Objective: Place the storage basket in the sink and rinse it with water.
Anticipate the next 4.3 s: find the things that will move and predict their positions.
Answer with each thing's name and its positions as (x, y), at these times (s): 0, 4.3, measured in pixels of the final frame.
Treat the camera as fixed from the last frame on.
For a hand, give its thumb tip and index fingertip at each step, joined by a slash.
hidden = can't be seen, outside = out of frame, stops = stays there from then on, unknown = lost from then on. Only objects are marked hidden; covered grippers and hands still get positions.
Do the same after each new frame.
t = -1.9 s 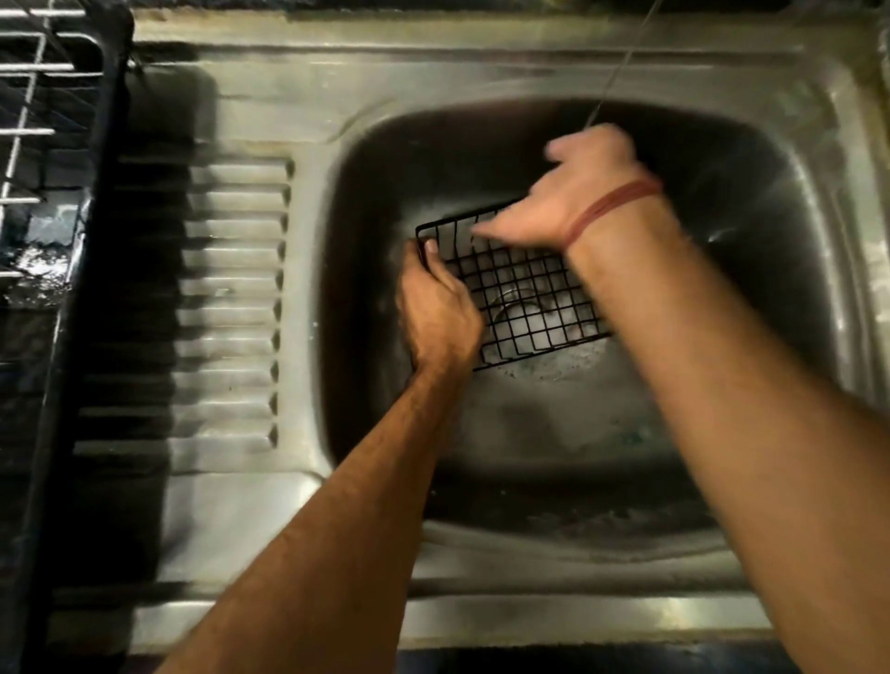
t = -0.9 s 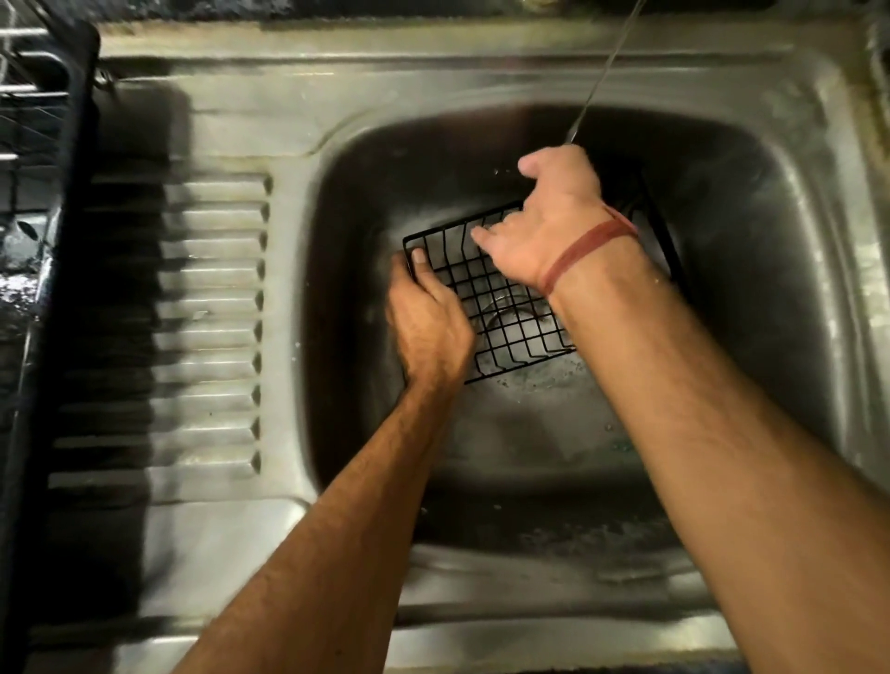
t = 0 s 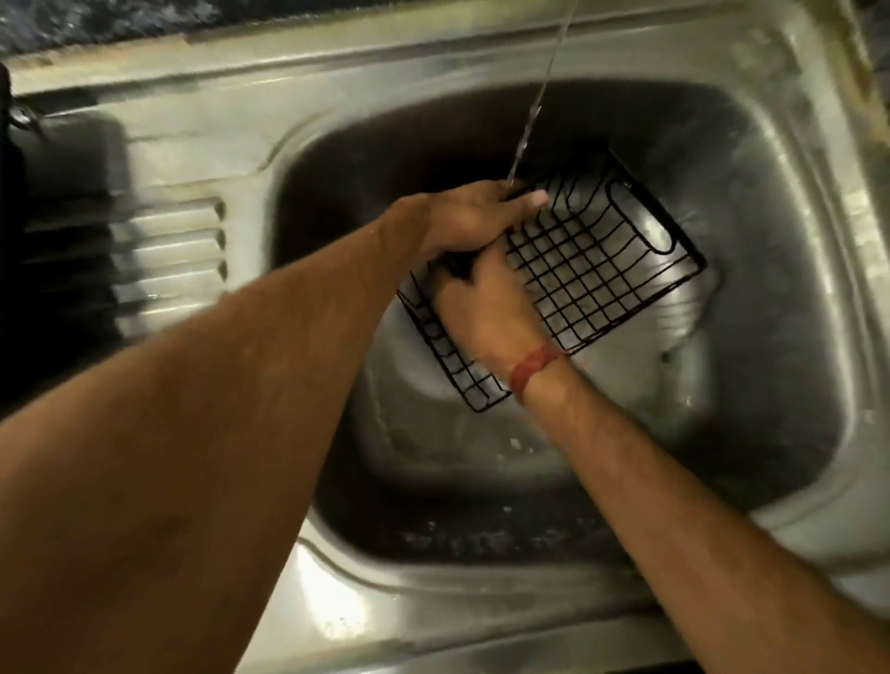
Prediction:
black wire storage basket: (553, 278) (463, 305)
left hand: (547, 193)/(541, 207) (398, 327)/(349, 273)
right hand: (424, 268)/(455, 228) (528, 358)/(532, 343)

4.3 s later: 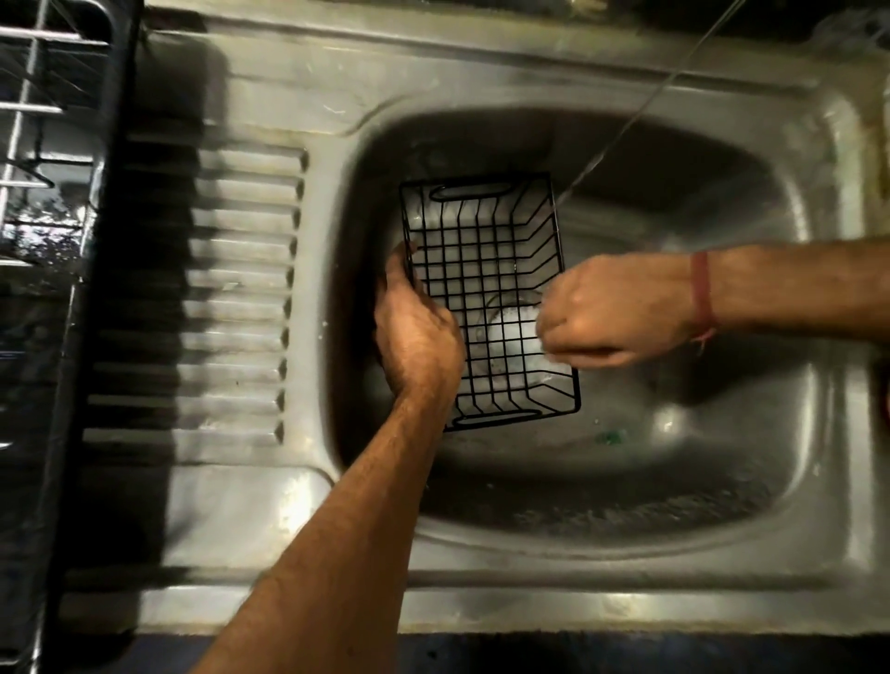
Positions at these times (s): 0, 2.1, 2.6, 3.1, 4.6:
black wire storage basket: (489, 299) (542, 306) (544, 308) (545, 304) (501, 255)
left hand: (426, 306)/(393, 246) (449, 273)/(460, 266) (455, 267)/(461, 264) (461, 263)/(463, 261) (506, 362)/(409, 268)

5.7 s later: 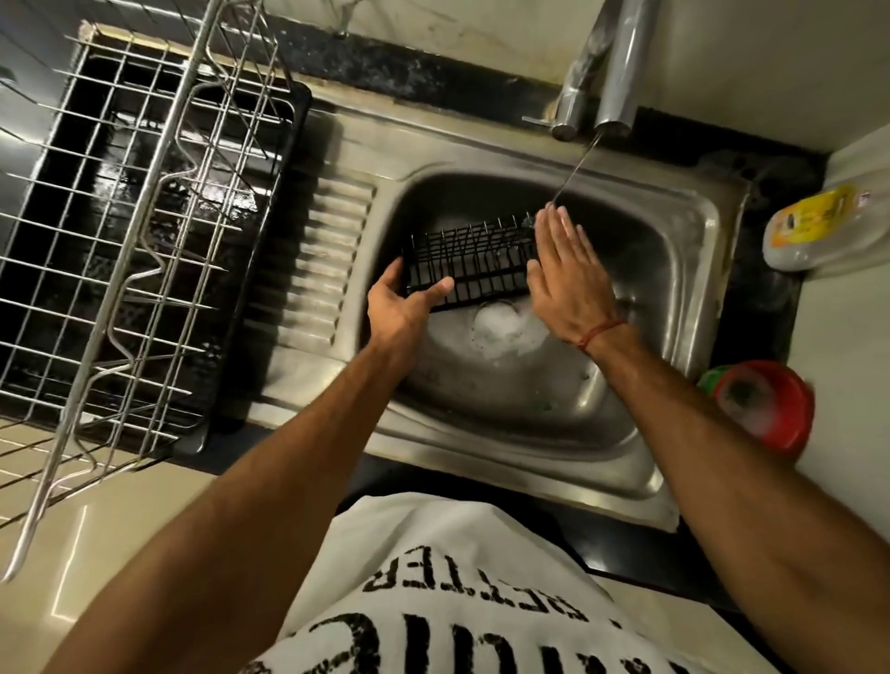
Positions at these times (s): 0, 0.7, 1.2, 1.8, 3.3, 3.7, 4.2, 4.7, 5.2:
black wire storage basket: (476, 264) (508, 256) (527, 255) (557, 264) (503, 238) (501, 236) (515, 234) (564, 233) (568, 230)
left hand: (453, 289)/(410, 265) (478, 263)/(440, 238) (487, 262)/(470, 232) (499, 267)/(493, 227) (520, 234)/(496, 168) (526, 243)/(480, 184) (533, 240)/(508, 188) (595, 248)/(587, 179) (545, 171)/(550, 195)
right hand: (528, 262)/(536, 211) (518, 264)/(531, 213) (504, 265)/(509, 217) (498, 252)/(490, 218) (537, 214)/(513, 222) (522, 207)/(531, 164) (532, 214)/(544, 165) (605, 226)/(627, 183) (607, 228)/(640, 190)

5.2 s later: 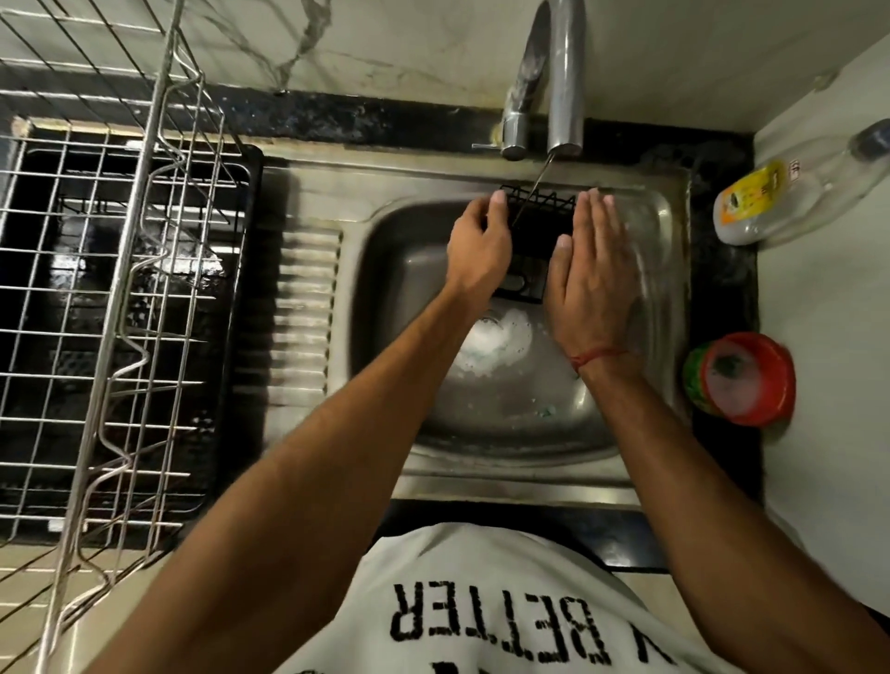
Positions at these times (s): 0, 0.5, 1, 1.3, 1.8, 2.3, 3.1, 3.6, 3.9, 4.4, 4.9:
black wire storage basket: (535, 243) (560, 244) (479, 260) (463, 277) (455, 291) (448, 296) (482, 271) (535, 278) (516, 295) (511, 295) (479, 292)
left hand: (504, 192)/(512, 213) (534, 201)/(527, 206) (481, 278)/(478, 230) (471, 305)/(463, 253) (458, 335)/(417, 272) (453, 338)/(404, 285) (458, 285)/(410, 251) (481, 289)/(459, 254) (473, 321)/(453, 272) (463, 326)/(441, 290) (456, 338)/(421, 314)
right hand: (572, 237)/(595, 196) (524, 245)/(556, 191) (514, 246)/(515, 209) (507, 251)/(500, 237) (507, 245)/(507, 219) (485, 292)/(472, 247) (481, 265)/(486, 221) (474, 273)/(463, 240) (508, 270)/(522, 232) (472, 280)/(468, 246) (471, 277)/(479, 242)

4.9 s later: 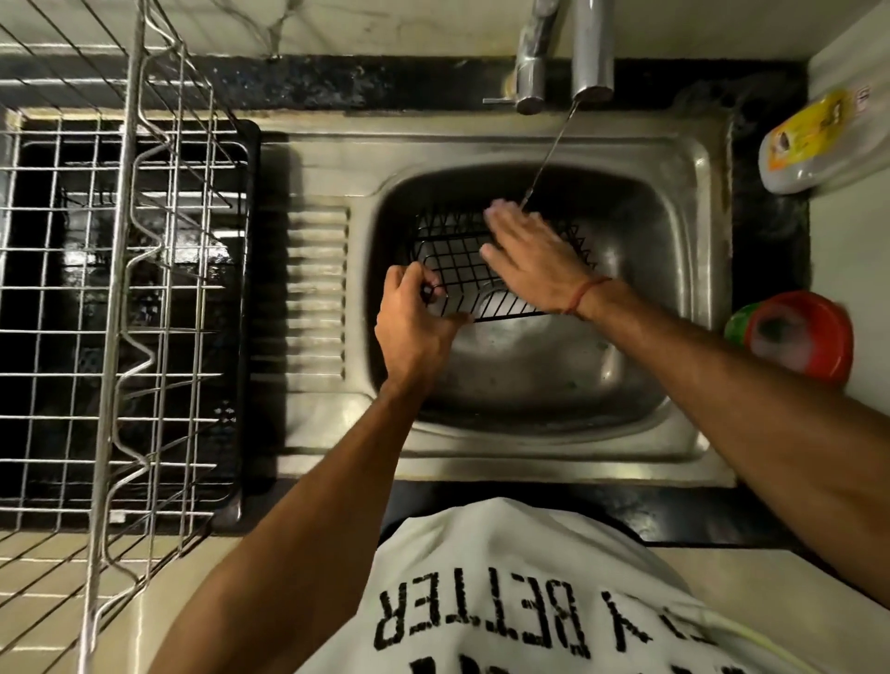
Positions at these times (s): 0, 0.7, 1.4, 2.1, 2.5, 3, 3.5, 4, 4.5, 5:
black wire storage basket: (498, 264) (498, 270) (536, 228) (540, 221) (534, 222) (537, 222) (533, 220) (529, 232) (510, 236) (505, 239)
left hand: (475, 314)/(437, 291) (536, 331)/(538, 311) (537, 247)/(498, 203) (530, 223)/(491, 223) (541, 236)/(492, 225) (542, 171)/(522, 195) (498, 202)/(488, 191) (448, 239)/(452, 221) (446, 241)/(446, 230) (458, 253)/(450, 240)
right hand: (488, 248)/(496, 209) (499, 194)/(514, 213) (572, 155)/(548, 165) (510, 214)/(508, 157) (569, 202)/(596, 141) (597, 198)/(595, 179) (589, 185)/(564, 157) (618, 226)/(597, 202) (501, 252)/(513, 202) (558, 226)/(574, 183)

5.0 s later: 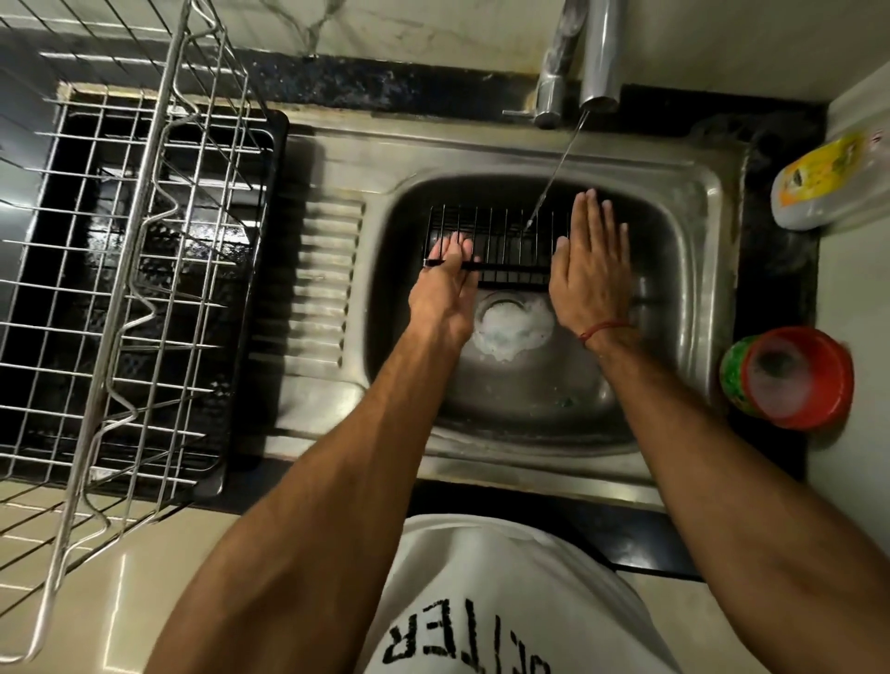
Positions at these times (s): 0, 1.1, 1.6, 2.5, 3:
black wire storage basket: (512, 247) (506, 288) (523, 275) (521, 300) (517, 307)
left hand: (465, 256)/(459, 244) (495, 302)/(465, 319) (539, 330)/(509, 323) (497, 366)/(493, 337) (469, 327)/(471, 332)
right hand: (566, 240)/(585, 200) (469, 250)/(475, 210) (548, 172)/(532, 224) (577, 294)/(569, 281) (573, 271)/(578, 253)

